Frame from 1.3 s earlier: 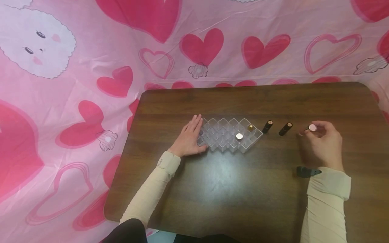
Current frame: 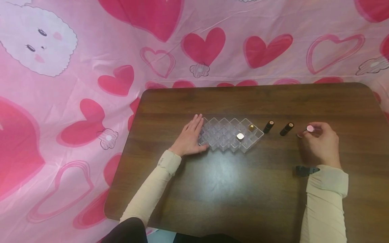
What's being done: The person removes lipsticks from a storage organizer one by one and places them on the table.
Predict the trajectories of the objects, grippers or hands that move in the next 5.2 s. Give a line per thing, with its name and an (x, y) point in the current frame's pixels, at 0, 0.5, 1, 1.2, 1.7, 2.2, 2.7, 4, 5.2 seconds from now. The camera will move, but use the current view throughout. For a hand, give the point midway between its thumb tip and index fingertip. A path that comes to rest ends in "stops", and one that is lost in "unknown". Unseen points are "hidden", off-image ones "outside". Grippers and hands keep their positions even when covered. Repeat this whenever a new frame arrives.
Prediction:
right hand: (310, 129) (312, 129) (312, 128) (313, 128) (316, 124) (321, 119) (303, 116) (242, 135) (239, 137)

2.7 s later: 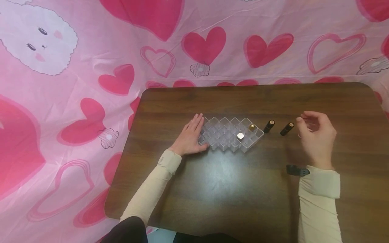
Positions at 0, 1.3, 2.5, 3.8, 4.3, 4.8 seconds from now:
right hand: (304, 116) (242, 135) stops

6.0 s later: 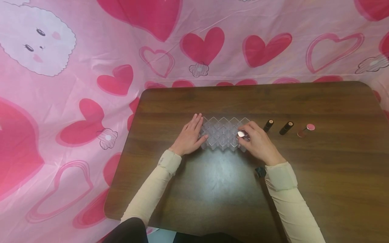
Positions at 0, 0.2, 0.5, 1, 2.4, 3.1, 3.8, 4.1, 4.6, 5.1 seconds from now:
square silver-topped lipstick: (241, 135) (241, 135) (241, 135) (241, 136) (241, 134) (241, 131) (244, 130) (246, 131) (249, 131) (252, 132)
right hand: (240, 136) (240, 136) (240, 137) (240, 139) (240, 136) (241, 133) (243, 132) (245, 132) (248, 133) (252, 133)

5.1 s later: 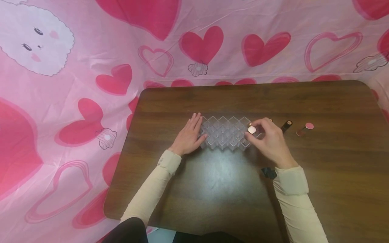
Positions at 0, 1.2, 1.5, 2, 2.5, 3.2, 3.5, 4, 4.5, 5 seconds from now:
square silver-topped lipstick: (251, 131) (263, 132) (266, 132) (273, 132) (276, 134) (273, 140) (272, 142) stops
right hand: (251, 132) (264, 132) (268, 132) (275, 132) (277, 134) (274, 141) (272, 144) stops

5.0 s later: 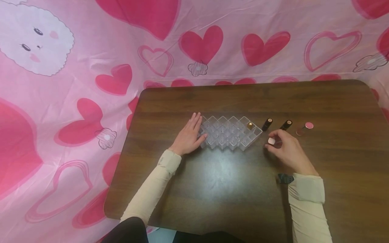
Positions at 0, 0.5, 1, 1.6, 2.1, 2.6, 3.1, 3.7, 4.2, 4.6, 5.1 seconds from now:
right hand: (270, 143) (270, 142) (272, 136) (258, 132) (251, 128) (251, 128) (251, 127) (251, 127) (251, 127) (250, 124) (249, 123)

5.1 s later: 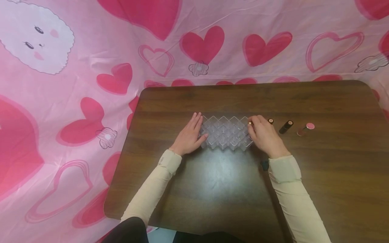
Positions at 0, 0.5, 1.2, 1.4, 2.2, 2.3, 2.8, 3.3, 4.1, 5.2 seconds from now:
gold lipstick: (250, 124) (252, 125) (252, 125) (252, 124) (253, 123) (253, 123) (254, 122) (255, 122) (257, 121) (264, 121)
right hand: (250, 123) (252, 126) (252, 127) (252, 126) (253, 124) (253, 124) (254, 123) (255, 122) (256, 121) (263, 121)

